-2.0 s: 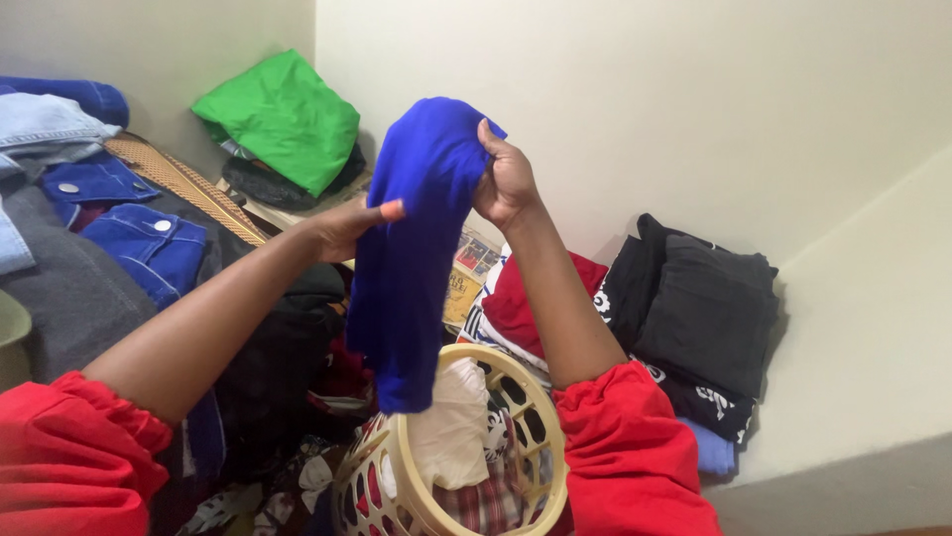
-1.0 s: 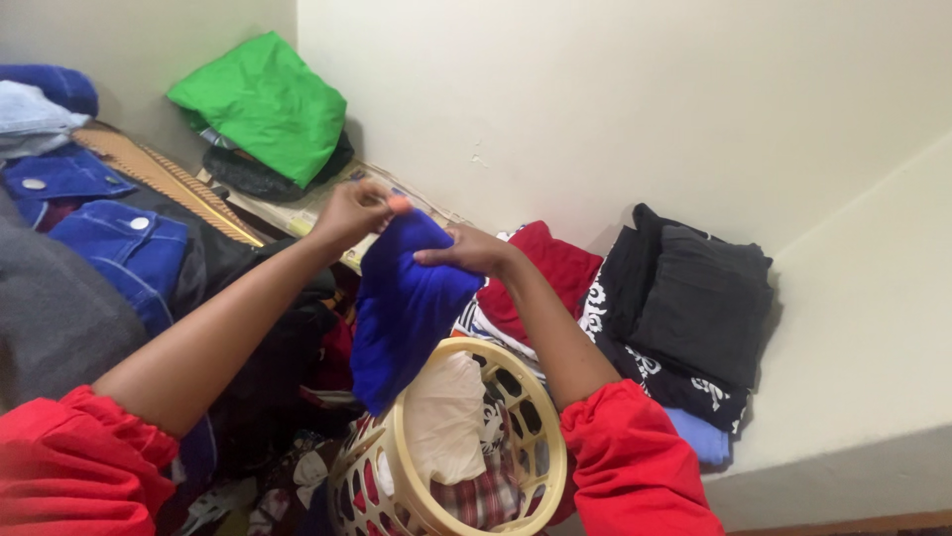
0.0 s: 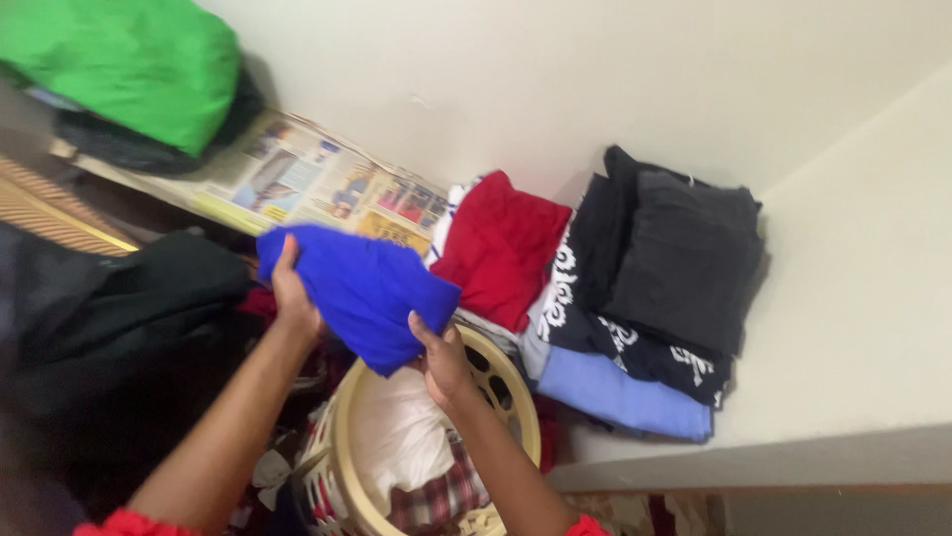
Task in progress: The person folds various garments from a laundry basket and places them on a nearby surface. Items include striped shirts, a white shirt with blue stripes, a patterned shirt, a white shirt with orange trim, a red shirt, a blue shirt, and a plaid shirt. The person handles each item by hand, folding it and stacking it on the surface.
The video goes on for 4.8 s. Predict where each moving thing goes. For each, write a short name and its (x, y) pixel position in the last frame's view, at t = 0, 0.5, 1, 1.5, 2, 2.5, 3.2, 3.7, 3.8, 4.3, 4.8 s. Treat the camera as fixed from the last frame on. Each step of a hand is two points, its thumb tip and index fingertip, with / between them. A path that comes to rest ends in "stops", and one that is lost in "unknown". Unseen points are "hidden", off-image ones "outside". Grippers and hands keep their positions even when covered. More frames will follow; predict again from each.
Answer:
royal blue shirt: (361, 295) (522, 220) (527, 230) (505, 241) stops
red and white plaid shirt: (443, 488) (443, 488) (443, 488) (443, 488) (443, 488) (443, 488) (429, 463) (448, 449) (466, 423) (489, 267) (366, 333)
off-white garment: (399, 432) (399, 432) (399, 432) (399, 432) (399, 432) (402, 400) (412, 375) (404, 377) (403, 381) (409, 435) (409, 435)
left hand: (288, 229)/(336, 227) (484, 196)/(479, 212) (495, 283)/(496, 262) (501, 305)/(491, 263) (395, 324)/(392, 312) (397, 358)/(392, 333) (408, 424)/(408, 401) (414, 394)/(411, 381) (408, 365)/(408, 358) (389, 249)/(411, 231) (321, 185)/(351, 186)
right hand: (412, 309)/(412, 296) (486, 288)/(483, 286) (489, 296)/(487, 295) (514, 218)/(542, 219) (438, 350)/(453, 339) (395, 374)/(403, 353) (435, 449)/(482, 405) (474, 424)/(478, 399) (496, 393)/(489, 359) (588, 164)/(561, 141) (513, 166)/(520, 163)

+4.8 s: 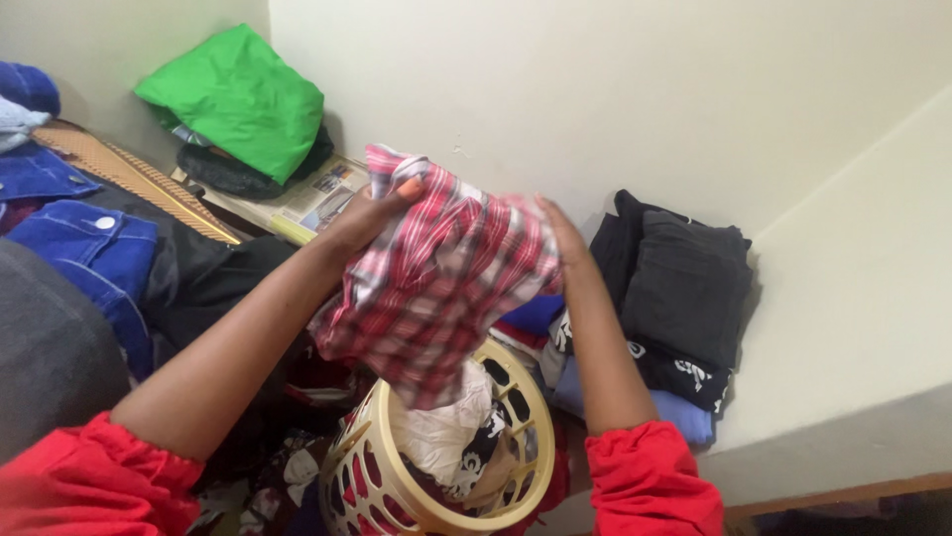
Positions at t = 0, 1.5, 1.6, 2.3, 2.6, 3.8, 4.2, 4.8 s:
red and white plaid shirt: (439, 275) (456, 293) (458, 305) (492, 265) (553, 233) (536, 246) (535, 244) (523, 253)
off-white garment: (443, 429) (443, 429) (443, 429) (443, 429) (443, 429) (443, 429) (443, 429) (435, 405)
left hand: (416, 185)/(428, 194) (350, 242)/(415, 252) (384, 254)/(419, 262) (452, 209)/(454, 212) (526, 196)/(505, 170) (541, 317)/(532, 287) (534, 310)/(529, 286) (427, 325)/(427, 316)
right hand: (541, 193)/(545, 195) (514, 306)/(486, 291) (519, 317)/(485, 306) (508, 309)/(498, 298) (536, 290)/(530, 278) (515, 266)/(544, 261) (525, 265)/(540, 255) (392, 428)/(402, 374)

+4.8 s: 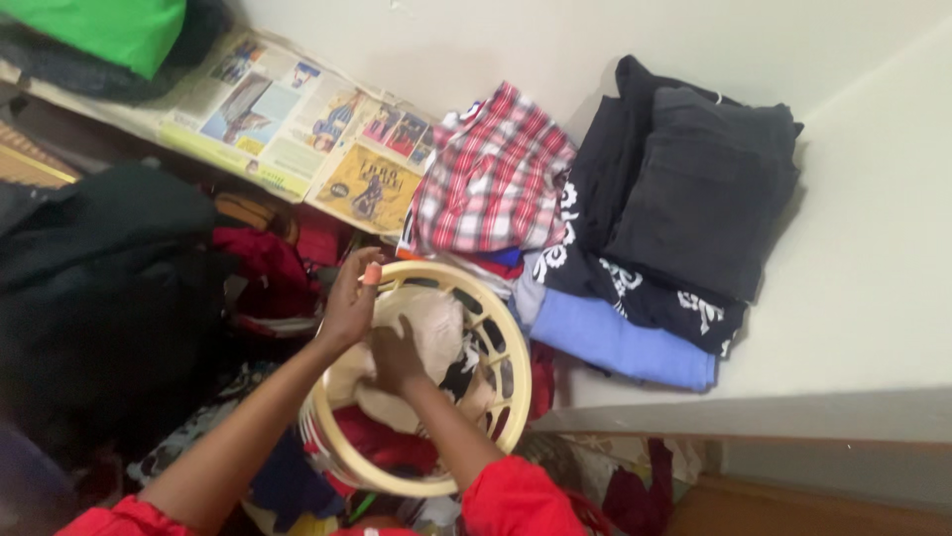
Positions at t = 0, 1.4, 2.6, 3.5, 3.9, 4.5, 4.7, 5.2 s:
bright red shirt: (379, 444) (403, 326) (371, 337) (224, 146) (234, 182) (319, 153) (282, 268) (313, 243)
off-white garment: (409, 345) (473, 430) stops
left hand: (377, 267)/(378, 252) (304, 309)/(317, 303) (357, 290)/(334, 226) outside (232, 68)/outside (192, 160)/(199, 138) (220, 59)/(228, 58) (315, 250)/(312, 196)
right hand: (362, 378)/(364, 318) (456, 349)/(452, 311) (413, 171)/(408, 162) outside outside outside (367, 34)/outside outside

